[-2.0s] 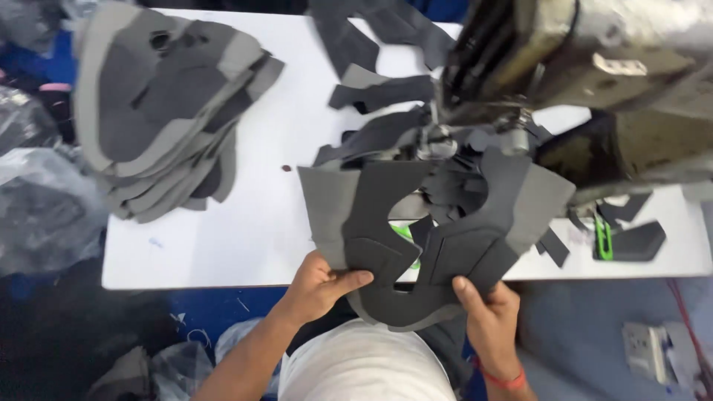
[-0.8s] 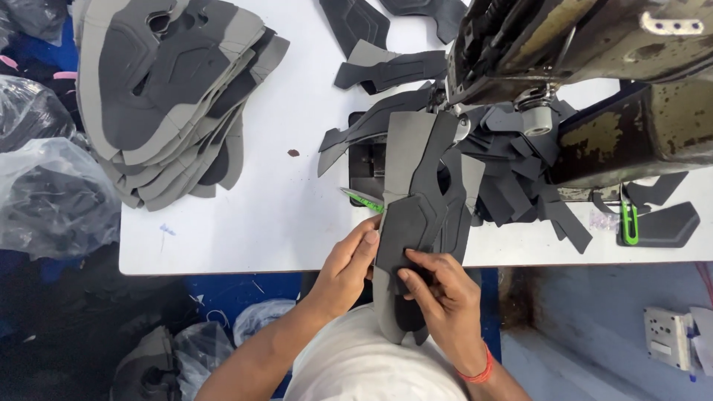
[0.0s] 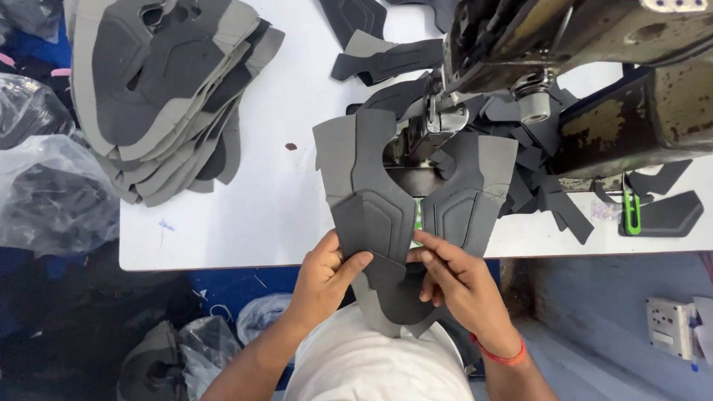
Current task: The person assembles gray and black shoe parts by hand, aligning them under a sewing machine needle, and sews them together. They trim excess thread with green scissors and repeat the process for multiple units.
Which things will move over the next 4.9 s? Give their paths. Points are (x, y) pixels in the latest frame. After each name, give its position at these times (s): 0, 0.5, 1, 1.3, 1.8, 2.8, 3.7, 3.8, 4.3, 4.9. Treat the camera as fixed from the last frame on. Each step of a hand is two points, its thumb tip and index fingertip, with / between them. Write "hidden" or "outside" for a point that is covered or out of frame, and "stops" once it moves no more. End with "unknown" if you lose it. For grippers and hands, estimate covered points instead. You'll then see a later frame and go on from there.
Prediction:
gray and black shoe upper: (410, 221) (408, 223) (409, 217) (406, 221) (419, 229) (439, 217) (440, 212) (439, 212) (421, 216) (417, 217)
left hand: (365, 256)/(366, 235) (364, 251)/(360, 230) (365, 248)/(363, 231) (368, 258)/(371, 243) (392, 265)/(392, 258) (406, 256)/(403, 251) (406, 256)/(405, 248) (407, 256)/(404, 245) (405, 256)/(404, 246) (410, 262)/(413, 254)
right hand: (428, 257)/(415, 234) (413, 266)/(410, 236) (405, 264)/(408, 234) (403, 269)/(408, 240) (483, 255)/(513, 227) (473, 263)/(474, 242) (470, 261)/(475, 240) (469, 260)/(474, 237) (469, 254)/(476, 227) (443, 264)/(440, 236)

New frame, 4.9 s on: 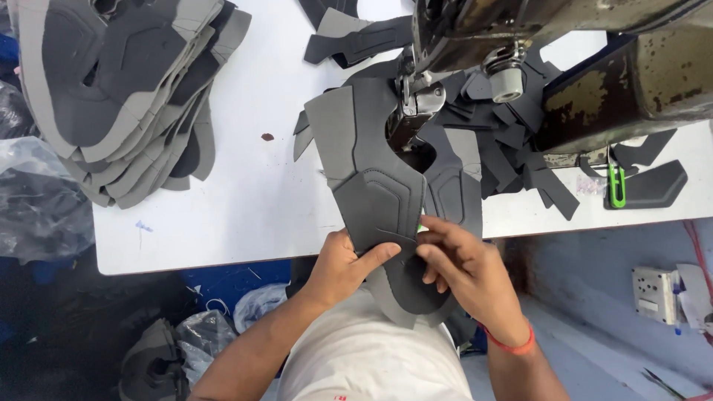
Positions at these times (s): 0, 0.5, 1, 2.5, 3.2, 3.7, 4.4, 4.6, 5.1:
gray and black shoe upper: (399, 203) (406, 209) (429, 217) (452, 224) (438, 201) (388, 187) (370, 177) (368, 175) (374, 167)
left hand: (394, 249)/(397, 240) (407, 261)/(406, 249) (410, 240)/(394, 227) (427, 229)/(401, 242) (411, 186)/(376, 204) (379, 155)/(337, 168) (367, 139)/(328, 149) (368, 128)/(328, 137) (376, 109)/(340, 126)
right hand: (427, 249)/(424, 221) (429, 258)/(428, 235) (445, 271)/(450, 250) (455, 278)/(461, 260) (428, 270)/(442, 269) (383, 251)/(396, 243) (358, 229)/(373, 224) (363, 220)/(378, 215) (386, 198)/(439, 131)

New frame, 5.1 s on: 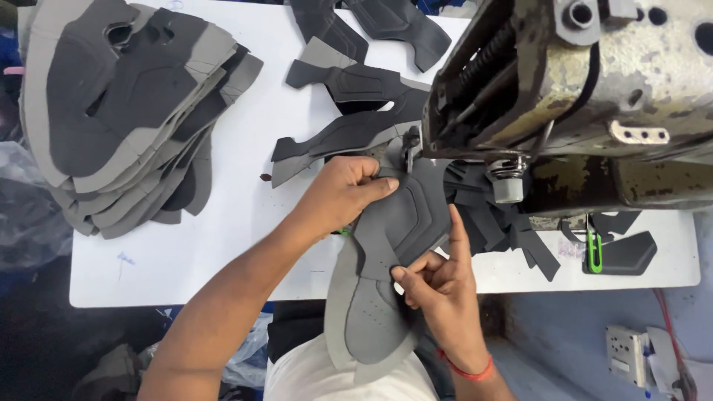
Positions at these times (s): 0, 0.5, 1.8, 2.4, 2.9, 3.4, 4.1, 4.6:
gray and black shoe upper: (390, 239) (396, 243) (437, 223) (436, 213) (435, 204) (400, 207) (389, 205) (393, 194)
left hand: (395, 184)/(360, 198) (399, 188)/(367, 200) (412, 201)/(396, 170) (408, 199)/(388, 155) (404, 181)/(390, 132) (406, 163)/(421, 139) (406, 198)/(411, 147) (408, 184)/(423, 136)
right hand: (400, 272)/(452, 208) (402, 274)/(453, 207) (455, 235)/(477, 166) (449, 211)/(462, 220) (446, 199)/(457, 203) (420, 200)/(441, 168) (449, 184)/(449, 179) (451, 175)/(445, 182)

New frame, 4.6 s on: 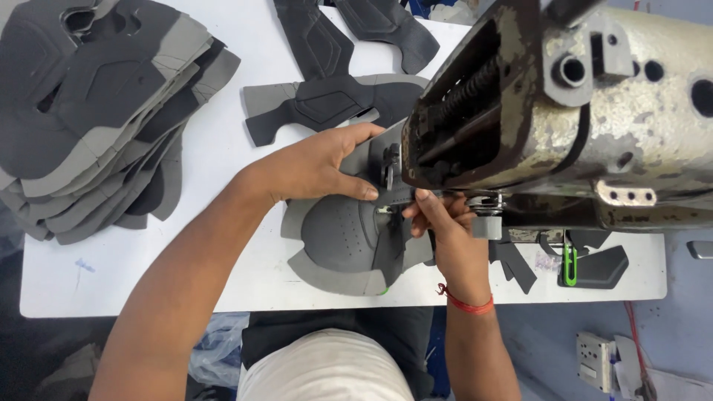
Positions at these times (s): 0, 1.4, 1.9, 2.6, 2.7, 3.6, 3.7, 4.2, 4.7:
gray and black shoe upper: (362, 212) (380, 195) (375, 155) (369, 152) (367, 151) (369, 158) stops
gray and black shoe upper: (334, 109) (334, 109) (334, 109) (334, 109) (334, 109) (249, 209) (218, 240) (160, 277) (38, 201)
green-handled scissors: (373, 270) (373, 270) (373, 270) (373, 270) (373, 270) (375, 287) (370, 274) (276, 239) (316, 248)
left hand: (378, 202)/(397, 149) (373, 174)/(377, 139) (377, 190)/(357, 149) (376, 188)/(352, 161) (375, 186)/(349, 159) (255, 146)/(249, 110) (234, 164)/(221, 121) (225, 212)/(205, 162) (152, 176)/(111, 127)
right hand: (425, 191)/(418, 198) (429, 250)/(423, 254) (422, 228)/(422, 218) (433, 204)/(436, 198) (433, 203)/(438, 193) (381, 320)/(386, 319) (365, 314)/(379, 310) (312, 287)/(303, 279) (316, 298)/(334, 287)

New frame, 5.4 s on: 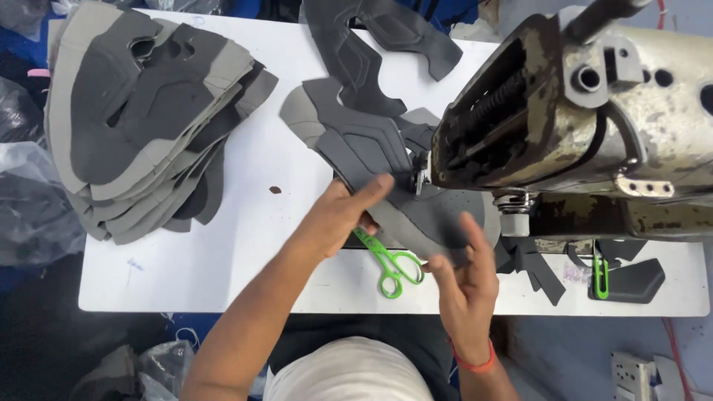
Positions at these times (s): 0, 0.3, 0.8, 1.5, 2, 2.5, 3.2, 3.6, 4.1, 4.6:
gray and black shoe upper: (396, 178) (364, 185) (356, 183) (351, 156) (365, 168) stops
gray and black shoe upper: (136, 98) (136, 98) (136, 98) (136, 98) (136, 98) (128, 96) (214, 238) (406, 271) (391, 282) (387, 287)
left hand: (379, 180)/(374, 205) (396, 209)/(398, 209) (394, 201)/(394, 201) (388, 174)/(394, 187) (213, 174)/(218, 165) (97, 128)/(36, 113) (126, 307)/(112, 272) (345, 323)/(349, 295) (353, 318)/(364, 296) (343, 326)/(350, 323)
right hand: (439, 258)/(476, 223) (462, 216)/(464, 201) (461, 204)/(465, 198) (486, 212)/(483, 207) (503, 134)/(504, 127) (548, 161)/(549, 157) (347, 388)/(335, 353) (470, 329)/(460, 316) (415, 351)/(417, 332) (370, 347)/(372, 331)

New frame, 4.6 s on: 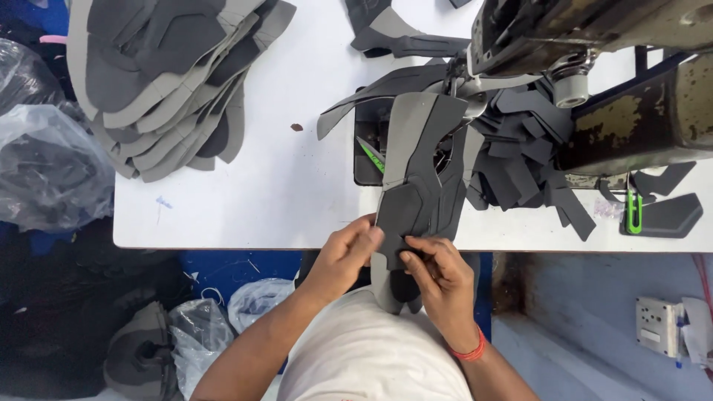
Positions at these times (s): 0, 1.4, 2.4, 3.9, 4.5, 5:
gray and black shoe upper: (421, 203) (417, 198) (441, 209) (426, 205) (420, 203) (447, 217)
left hand: (376, 238)/(383, 237) (395, 239)/(394, 227) (404, 253)/(400, 247) (406, 250)/(406, 240) (420, 250)/(421, 238) (427, 255)/(427, 236)
right hand: (405, 257)/(407, 241) (423, 254)/(420, 241) (474, 250)/(484, 218) (491, 235)/(519, 213) (438, 252)/(442, 228) (456, 276)/(463, 253)

